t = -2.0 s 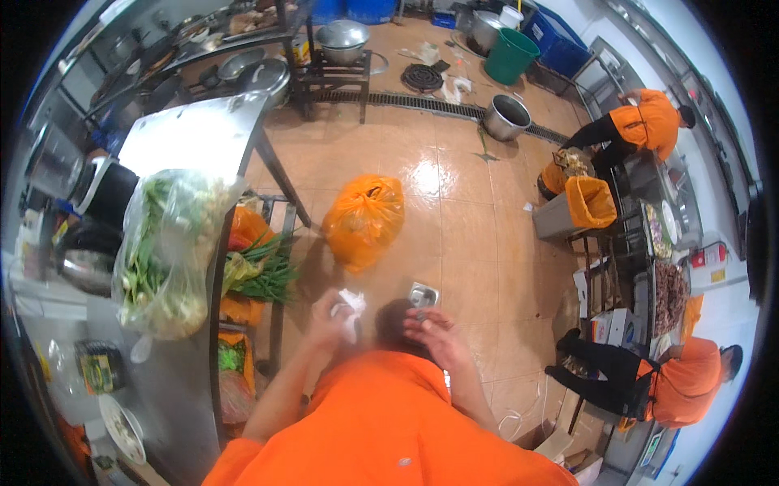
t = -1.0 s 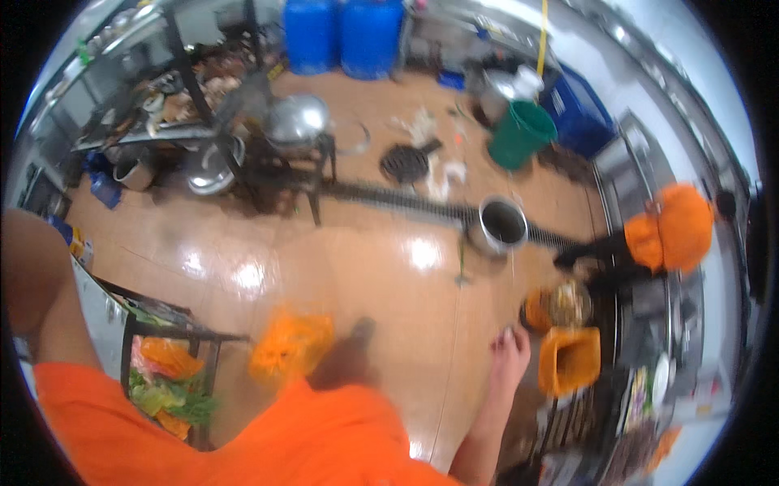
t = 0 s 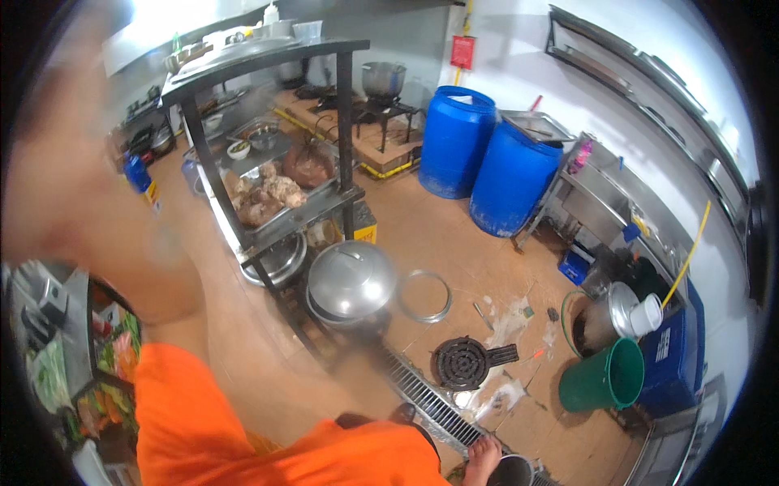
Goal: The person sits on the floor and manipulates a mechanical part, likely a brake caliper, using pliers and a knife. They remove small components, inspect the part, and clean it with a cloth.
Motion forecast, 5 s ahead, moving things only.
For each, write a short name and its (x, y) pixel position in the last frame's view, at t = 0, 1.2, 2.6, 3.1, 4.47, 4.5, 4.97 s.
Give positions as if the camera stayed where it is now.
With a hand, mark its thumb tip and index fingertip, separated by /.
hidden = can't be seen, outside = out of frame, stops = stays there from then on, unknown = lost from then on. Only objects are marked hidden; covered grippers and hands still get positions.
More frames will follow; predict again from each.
clean white crumpled tissue: hidden (486, 200) (542, 304) (546, 317) (397, 378) (394, 381) (348, 436)
steel kitchen knife: (482, 316) (482, 316) (482, 316) (482, 316) (503, 302) (507, 298) (517, 414)
left hand: (177, 102)/(186, 81) (461, 129)/(464, 122) unknown
right hand: (497, 450)/(501, 447) (493, 198)/(486, 194) (553, 309)/(547, 307) (560, 319)/(558, 321) (412, 392)/(406, 395) (404, 393)/(398, 395) (336, 443)/(334, 440)

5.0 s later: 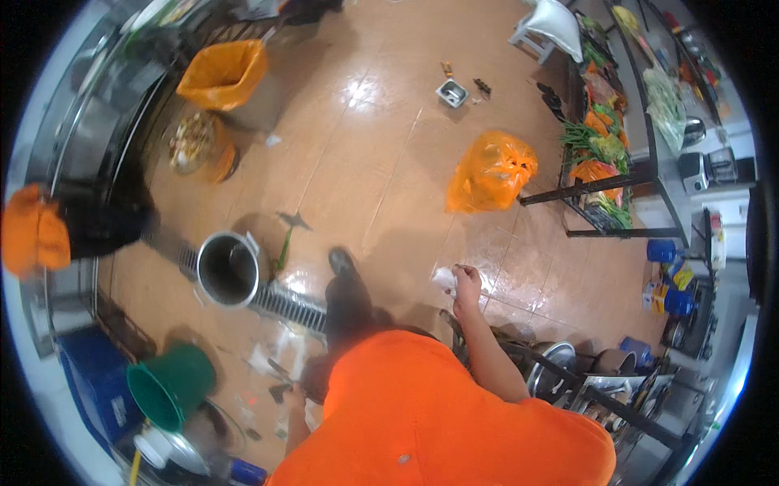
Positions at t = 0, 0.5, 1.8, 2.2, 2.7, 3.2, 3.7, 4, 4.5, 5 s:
clean white crumpled tissue: (444, 278) (466, 231) (413, 16) (494, 32) (462, 74) (477, 65) (464, 71) stops
steel kitchen knife: (281, 373) (284, 95) (531, 21) (560, 32) (505, 98) (503, 109) (498, 99) (498, 99) (497, 109) (480, 63)
left hand: (295, 381)/(302, 390) (282, 105)/(273, 116) (524, 12)/(521, 10) (551, 23)/(548, 21) (505, 91)/(508, 92) (502, 103)/(506, 109) (476, 80)/(474, 82) (465, 84)/(464, 86) (496, 104)/(501, 107) (487, 67)/(484, 70)
right hand: (456, 268)/(457, 267) (482, 225)/(486, 231) (406, 26)/(395, 26) (493, 36)/(488, 38) (461, 75)/(457, 77) (468, 70)/(465, 70) (465, 69)/(462, 71) (461, 67)/(459, 68) (482, 77)/(481, 79) (475, 65)/(473, 70)

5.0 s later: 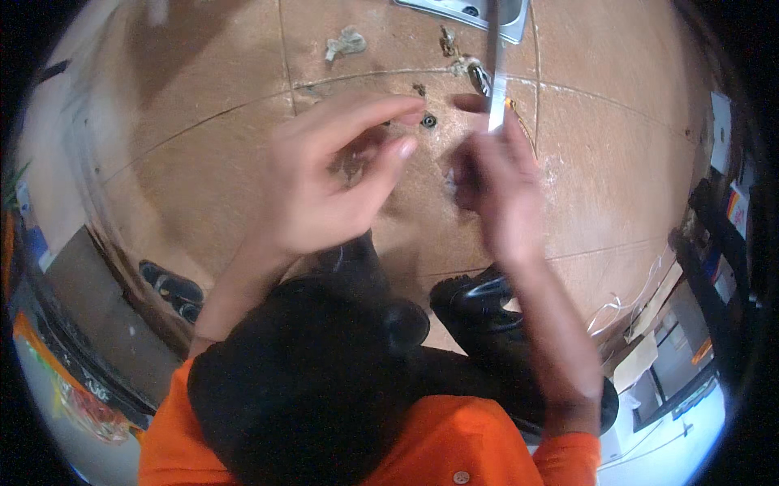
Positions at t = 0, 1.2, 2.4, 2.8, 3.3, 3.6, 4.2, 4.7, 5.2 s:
small dark metal nozzle: (428, 122) (481, 112) (482, 143) (473, 161) (483, 121) (483, 125) (486, 141) (488, 149) (484, 148)
steel kitchen knife: (498, 85) (535, 224) (548, 224) (542, 242) (551, 223) (540, 222) (538, 220) stops
left hand: (407, 157)/(416, 116) (454, 114)/(500, 103) (451, 141)/(496, 132) (450, 176)/(485, 151) (464, 132)/(488, 106) (467, 133)/(485, 115) (476, 145)/(488, 136) (481, 150)/(489, 151) (469, 132)/(482, 148)
right hand: (481, 117)/(459, 103) (553, 306)/(561, 266) (572, 306)/(583, 258) (581, 319)/(593, 272) (576, 310)/(591, 267) (568, 307)/(580, 265) (566, 302)/(577, 258) (577, 299)/(585, 253) (566, 288)/(580, 248)

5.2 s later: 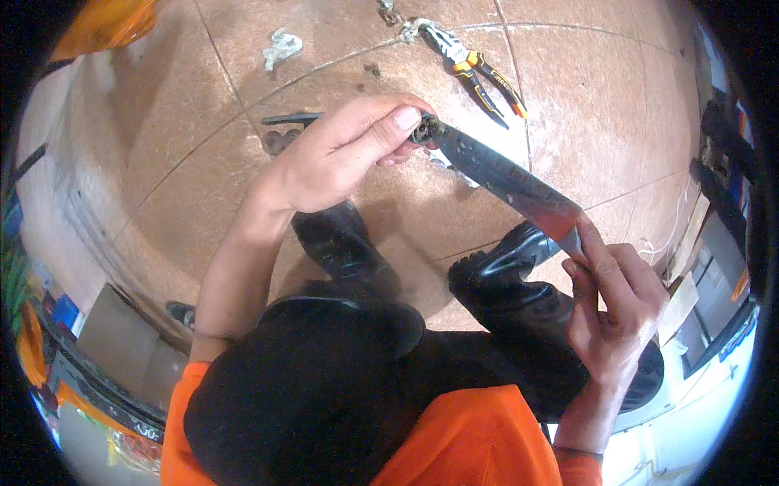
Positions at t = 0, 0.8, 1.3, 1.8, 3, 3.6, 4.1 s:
small dark metal nozzle: (425, 128) (377, 57) (388, 44) (388, 44) (388, 44) (388, 44) (398, 49)
steel kitchen knife: (521, 191) (514, 173) (480, 181) (483, 169) (470, 172) (541, 170) (502, 163)
stained crumpled tissue: (281, 49) (281, 49) (287, 40) (396, 85) (410, 92) (321, 59) (283, 50)
left hand: (412, 111)/(443, 122) (370, 59)/(372, 52) (290, 38)/(291, 25) (369, 73)/(397, 45) (391, 76)/(430, 52) (334, 45)/(332, 29) (394, 63)/(405, 35)
right hand: (576, 268)/(586, 219) (546, 246)/(550, 219) (511, 254)/(501, 237) (524, 236)/(491, 233) (514, 233)/(486, 233) (548, 237)/(528, 222) (535, 241)/(543, 209)

